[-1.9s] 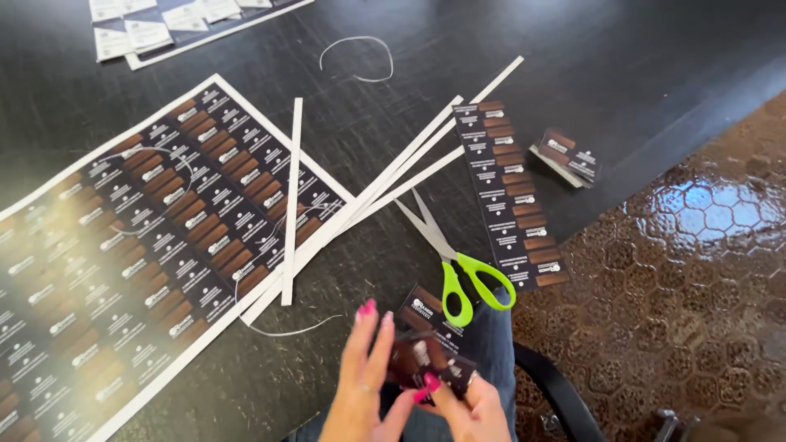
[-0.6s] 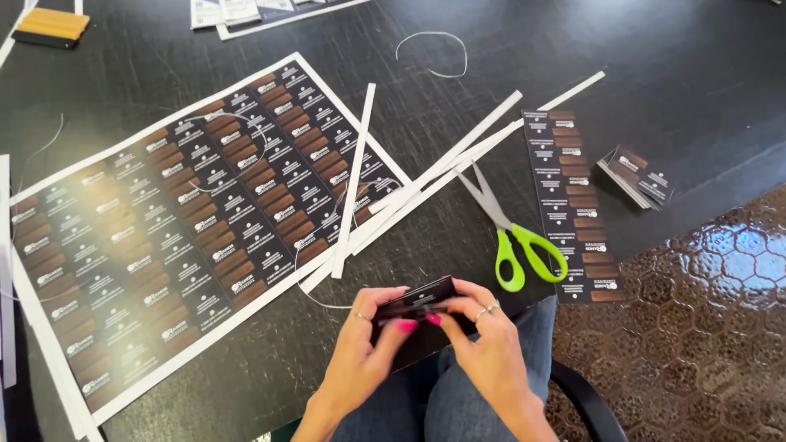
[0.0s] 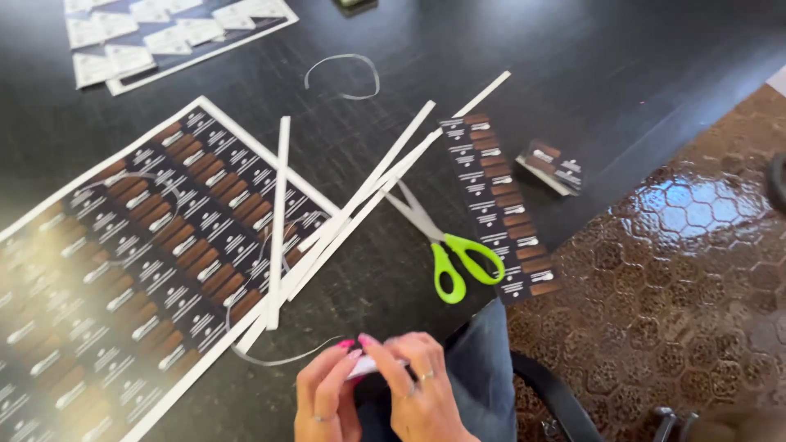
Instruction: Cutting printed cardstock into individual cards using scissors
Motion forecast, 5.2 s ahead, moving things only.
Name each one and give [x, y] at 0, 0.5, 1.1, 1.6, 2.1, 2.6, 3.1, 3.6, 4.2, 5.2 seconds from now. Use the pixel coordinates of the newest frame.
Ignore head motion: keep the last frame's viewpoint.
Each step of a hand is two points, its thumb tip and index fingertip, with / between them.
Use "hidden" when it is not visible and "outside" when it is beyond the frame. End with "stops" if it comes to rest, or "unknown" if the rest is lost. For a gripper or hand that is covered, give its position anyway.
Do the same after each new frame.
green-handled scissors: [440, 239] [440, 239] [440, 239] [440, 239] [420, 268] [410, 323] [379, 271] [390, 290] [306, 423] [316, 415]
strip of printed cards: [499, 206] [499, 206] [525, 234] [310, 319] outside [127, 415] [156, 435] [162, 384] [148, 404] [144, 405]
small bunch of cut cards: [372, 362] [587, 162] [550, 166] stops
left hand: [353, 377]/[356, 355] [521, 339]/[543, 267] [541, 321]/[547, 285] [380, 366]/[395, 377] [273, 383]/[304, 391] [251, 383]/[277, 377] [289, 410]/[310, 422] [231, 398]/[258, 401] [222, 404]/[263, 377] [227, 401]/[264, 379]
right hand: [388, 362]/[369, 340] [598, 169]/[603, 152] [568, 243]/[561, 212] [423, 276]/[405, 287] [435, 285]/[418, 261] [437, 373]/[415, 331] [349, 317]/[361, 279] [371, 326]/[368, 293] outside/[299, 419] outside/[305, 412]

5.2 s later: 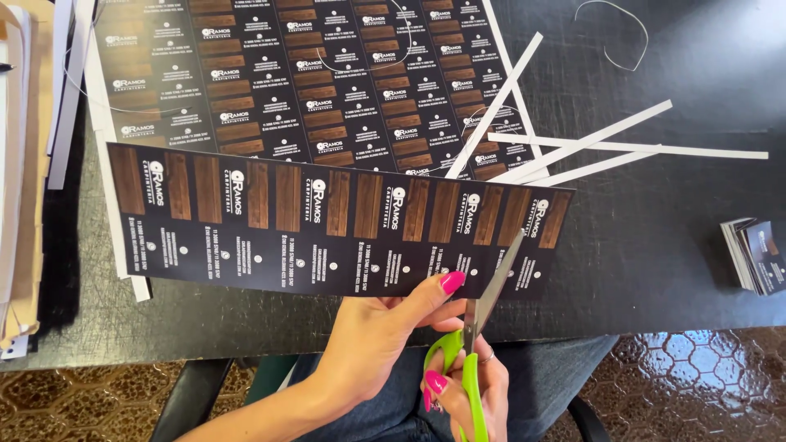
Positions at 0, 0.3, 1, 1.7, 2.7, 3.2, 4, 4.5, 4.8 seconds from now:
green-handled scissors: [469, 341] [468, 342] [465, 343] [471, 344] [478, 337] [612, 292] [477, 340] stops
strip of printed cards: [338, 228] [337, 231] [333, 234] [354, 241] [346, 243] [389, 234] [382, 237] stops
left hand: [444, 282]/[461, 281] [449, 282]/[461, 286] [449, 283]/[462, 287] [466, 283]/[472, 286] [472, 301]/[471, 307] [456, 285]/[448, 261] [455, 281]/[456, 285] [462, 281]/[465, 295] [454, 283]/[458, 303]
right hand: [430, 375]/[437, 327] [428, 363]/[434, 331] [424, 355]/[430, 341] [435, 346]/[438, 331] [446, 348]/[448, 330] [546, 300]/[574, 267] [488, 333]/[466, 321] [454, 356]/[450, 334] [431, 359]/[437, 331]

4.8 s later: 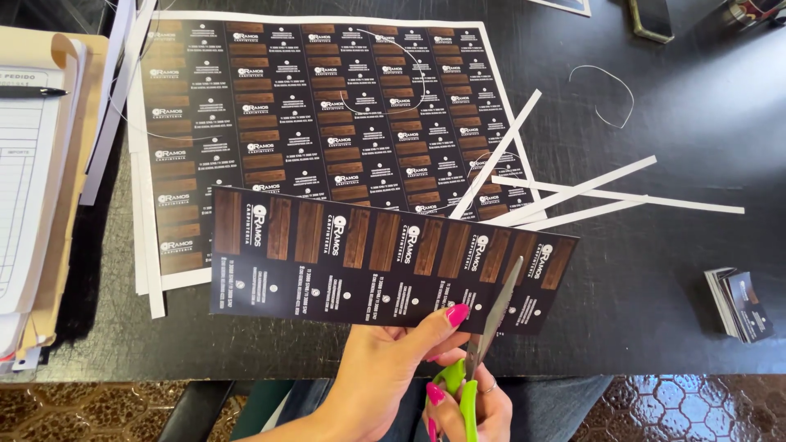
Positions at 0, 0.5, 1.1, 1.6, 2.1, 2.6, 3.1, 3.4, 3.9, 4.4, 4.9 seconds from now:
green-handled scissors: [470, 370] [466, 370] [479, 364] [483, 368] [478, 366] [595, 317] [462, 367] stops
strip of printed cards: [391, 264] [387, 263] [406, 274] [407, 282] [389, 283] [426, 272] [403, 256] [412, 260] stops
left hand: [458, 312]/[460, 331] [458, 311]/[450, 318] [471, 326]/[466, 331] [476, 334]/[466, 327] [469, 330]/[466, 324] [473, 316]/[468, 306] [445, 292]/[447, 287] [451, 298]/[445, 304] [454, 302]/[447, 309] [453, 301]/[446, 312] [454, 305]/[453, 306]
right hand: [430, 388]/[436, 360] [427, 381]/[432, 364] [440, 378]/[443, 355] [450, 382]/[450, 360] [458, 377]/[462, 355] [528, 315]/[565, 296] [443, 373]/[425, 358] [424, 392]/[434, 349] [425, 389]/[433, 350] [425, 380]/[427, 358] [422, 375]/[425, 363]

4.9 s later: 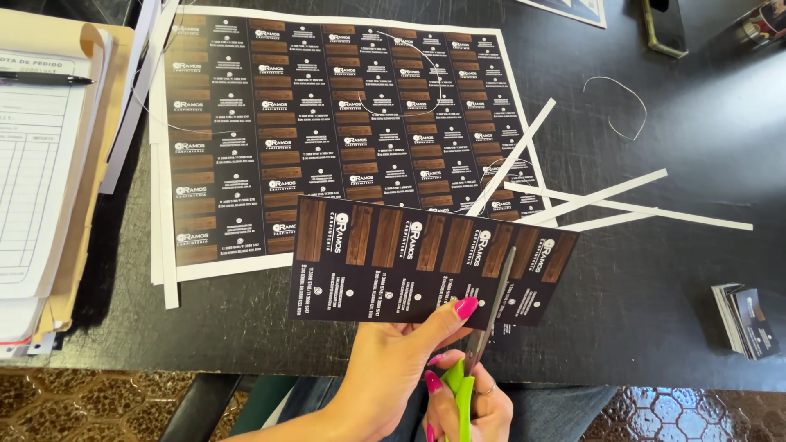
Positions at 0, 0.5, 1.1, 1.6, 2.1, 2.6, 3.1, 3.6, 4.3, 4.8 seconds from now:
green-handled scissors: [468, 366] [485, 363] [533, 366] [545, 340] [460, 360] [462, 360] [462, 364] [462, 363] [482, 359] [472, 378]
strip of printed cards: [429, 263] [448, 280] [412, 275] [444, 241] [455, 254] [456, 256] [458, 260] [458, 261] [476, 284] [453, 301]
left hand: [470, 307]/[467, 308] [482, 324]/[468, 335] [475, 313]/[470, 303] [438, 271]/[431, 294] [448, 284]/[447, 275] [451, 291]/[445, 269] [457, 293]/[456, 276] [455, 294]/[455, 275] [475, 317]/[471, 303] [472, 329]/[459, 350]
right hand: [430, 376]/[433, 364] [445, 378]/[446, 358] [491, 379]/[493, 347] [514, 353]/[504, 332] [416, 390]/[425, 354] [420, 388]/[428, 348] [421, 379]/[424, 360] [424, 380]/[422, 365] [443, 375]/[439, 359] [440, 391]/[437, 379]

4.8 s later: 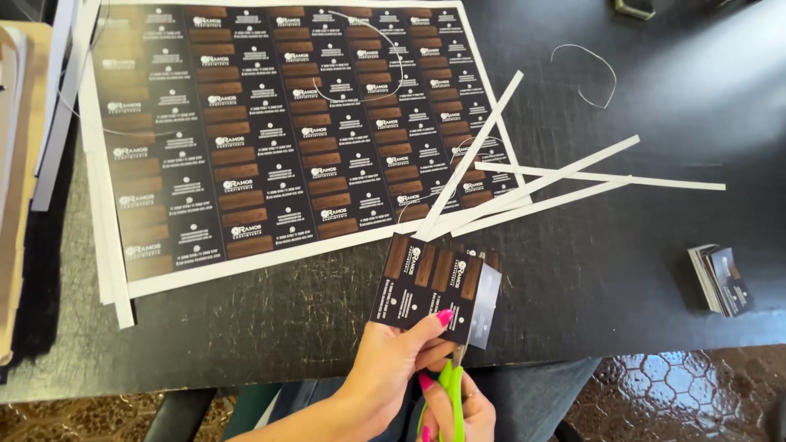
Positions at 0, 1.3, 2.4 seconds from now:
strip of printed cards: [427, 290] [473, 268] [479, 283]
left hand: [449, 316]/[436, 339] [444, 306]/[391, 334] [454, 318]/[425, 335]
right hand: [424, 380]/[421, 368] [420, 401]/[427, 358] [413, 395]/[417, 371]

